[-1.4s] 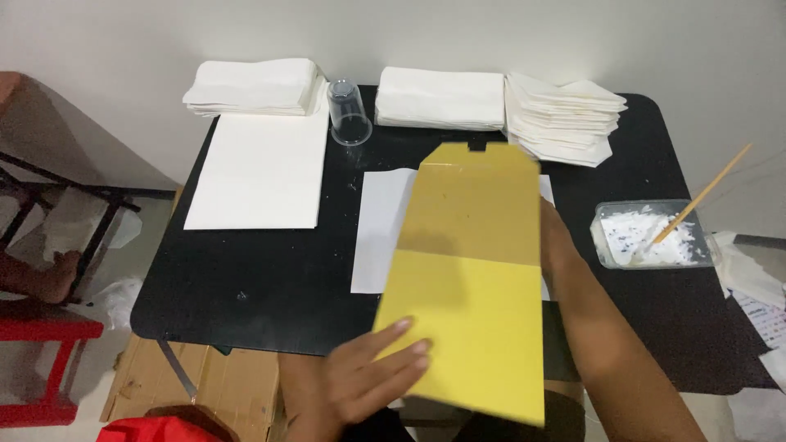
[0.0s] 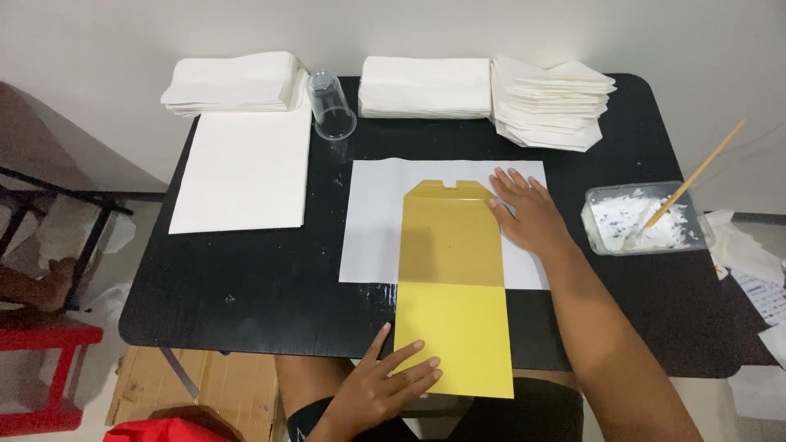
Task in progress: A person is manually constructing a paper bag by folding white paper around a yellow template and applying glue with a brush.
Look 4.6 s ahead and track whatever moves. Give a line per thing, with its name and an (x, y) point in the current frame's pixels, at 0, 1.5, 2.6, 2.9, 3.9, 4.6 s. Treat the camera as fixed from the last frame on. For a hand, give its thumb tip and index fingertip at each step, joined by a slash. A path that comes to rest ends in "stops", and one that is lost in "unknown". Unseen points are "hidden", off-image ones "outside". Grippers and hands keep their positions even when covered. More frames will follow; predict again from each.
left hand: (428, 389)/(440, 370) (356, 172)/(347, 146) (474, 267)/(464, 216) (474, 272)/(462, 213) (472, 276)/(460, 206) (472, 277)/(459, 208)
right hand: (493, 202)/(491, 177) (484, 204)/(489, 177) (486, 198)/(490, 175) (486, 200)/(490, 175) (515, 244)/(550, 227) (552, 271)/(562, 232)

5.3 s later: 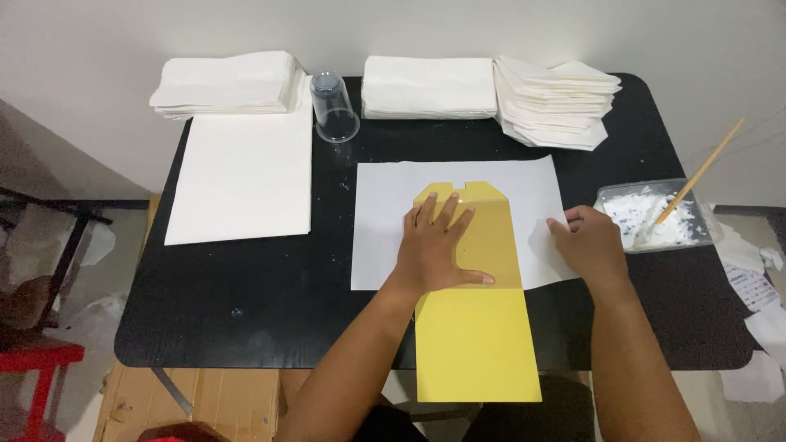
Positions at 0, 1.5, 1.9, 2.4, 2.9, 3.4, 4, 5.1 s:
left hand: (491, 280)/(471, 212) (469, 242)/(468, 209) (481, 239)/(499, 201) (524, 193)/(511, 161) (489, 250)/(493, 219) (480, 273)/(481, 240) (412, 172)/(401, 155) (382, 197)/(372, 192)
right hand: (551, 223)/(565, 218) (481, 283)/(496, 248) (478, 284)/(490, 252) (481, 284)/(492, 252) (495, 280)/(491, 252) (463, 194)/(470, 169) stops

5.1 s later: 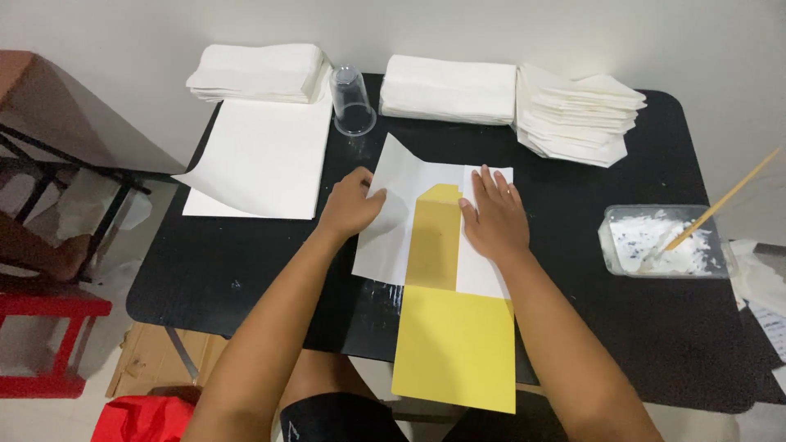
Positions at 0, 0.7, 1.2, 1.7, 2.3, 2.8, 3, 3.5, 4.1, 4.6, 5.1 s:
white paper sheet: (448, 225) (462, 225) (461, 225) (463, 225) (464, 225) (465, 226) (464, 225) (461, 226) stops
left hand: (386, 194)/(378, 189) (421, 169)/(417, 197) (454, 181)/(452, 204) (467, 189)/(461, 212) (477, 261)/(472, 224) (481, 256)/(472, 218) (482, 260)/(472, 219) (474, 267)/(464, 230) (479, 270)/(468, 222) stops
right hand: (463, 197)/(475, 175) (466, 197)/(476, 175) (471, 196)/(478, 173) (476, 190)/(480, 171) (478, 189)/(482, 170) (476, 189)/(479, 170) (475, 189)/(475, 167) (406, 190)/(412, 178) (472, 225)/(464, 210) (500, 287)/(485, 261) (505, 429)/(518, 432)

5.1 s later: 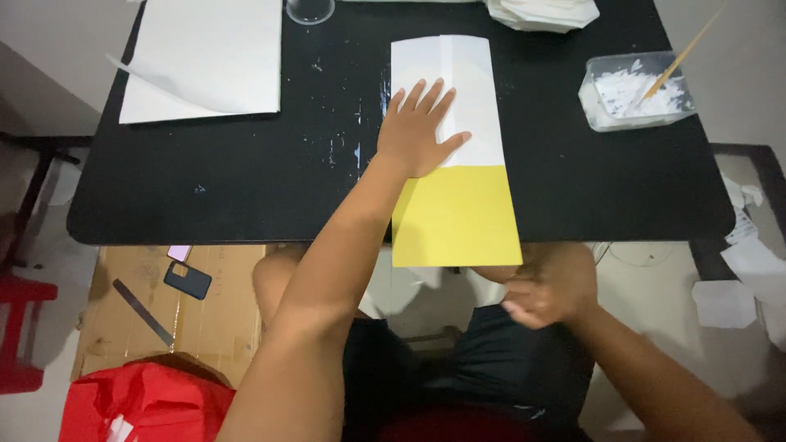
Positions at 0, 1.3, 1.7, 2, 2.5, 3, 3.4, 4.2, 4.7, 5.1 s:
left hand: (469, 134)/(455, 92) (471, 132)/(457, 89) (471, 130)/(457, 89) (472, 130)/(457, 90) (471, 133)/(455, 93) (470, 135)/(455, 93) (466, 135)/(452, 93) (467, 134)/(454, 93) (446, 122)/(443, 88) (457, 126)/(448, 94)
right hand: (508, 296)/(520, 298) (448, 310)/(448, 321) (474, 277)/(498, 254) (467, 293)/(459, 293) (443, 315)/(448, 318) (556, 253)/(552, 252) (545, 260)/(539, 270) (540, 219)/(526, 215) (454, 109)/(450, 91) (454, 103)/(451, 85)

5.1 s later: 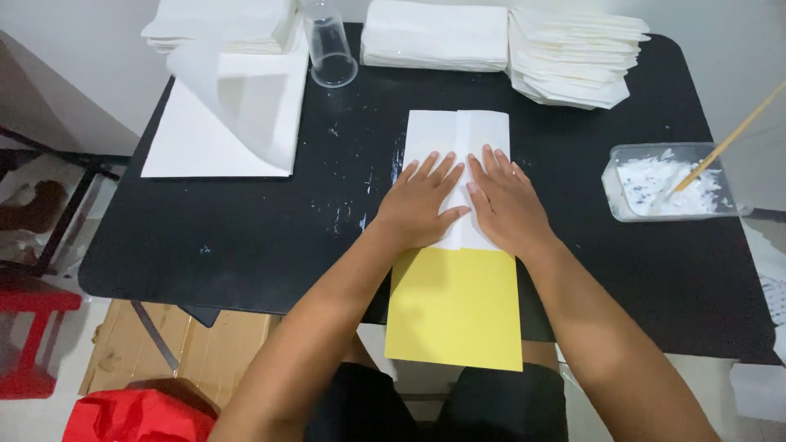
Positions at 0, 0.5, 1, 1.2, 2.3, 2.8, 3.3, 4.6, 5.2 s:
yellow cardboard template: (456, 252) (456, 252) (456, 252) (456, 252) (456, 252) (456, 252) (456, 252) (460, 253) (470, 244)
left hand: (470, 206)/(464, 169) (471, 196)/(464, 159) (456, 176)/(455, 147) (454, 145)/(441, 119) (490, 252)/(490, 211) (459, 239)/(461, 198) (469, 226)/(466, 186) (476, 231)/(471, 182) (477, 230)/(467, 182)
right hand: (469, 183)/(468, 160) (465, 187)/(470, 160) (458, 199)/(464, 164) (459, 200)/(462, 165) (481, 183)/(471, 155) (478, 181)/(473, 154) (474, 187)/(471, 159) (508, 319)/(518, 337) (510, 224)/(523, 234)

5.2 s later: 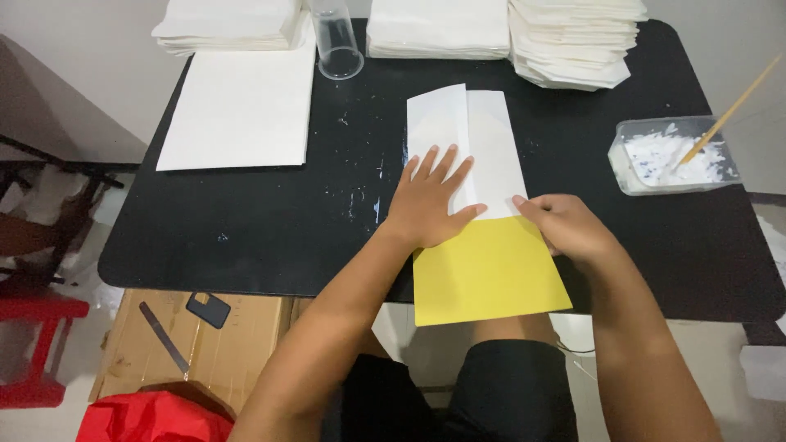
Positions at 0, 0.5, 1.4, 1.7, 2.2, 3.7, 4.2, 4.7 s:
yellow cardboard template: (478, 221) (500, 224) (552, 260) (551, 260) (551, 260) (548, 257) stops
white paper sheet: (464, 152) (484, 150) (549, 183) (548, 183) (545, 189) (542, 181) (541, 182) (525, 177)
left hand: (485, 204)/(472, 161) (511, 210)/(498, 160) (569, 232)/(559, 191) (555, 199)/(542, 158) (552, 161)/(530, 127) (537, 342)/(516, 266) (534, 339)/(520, 271) (519, 313)/(514, 293)
right hand: (516, 199)/(528, 210) (540, 202)/(536, 192) (578, 231)/(589, 195) (554, 237)/(558, 198) (552, 240)/(553, 205) (551, 185)/(557, 184) (542, 176)/(559, 155) (462, 160)/(449, 151)

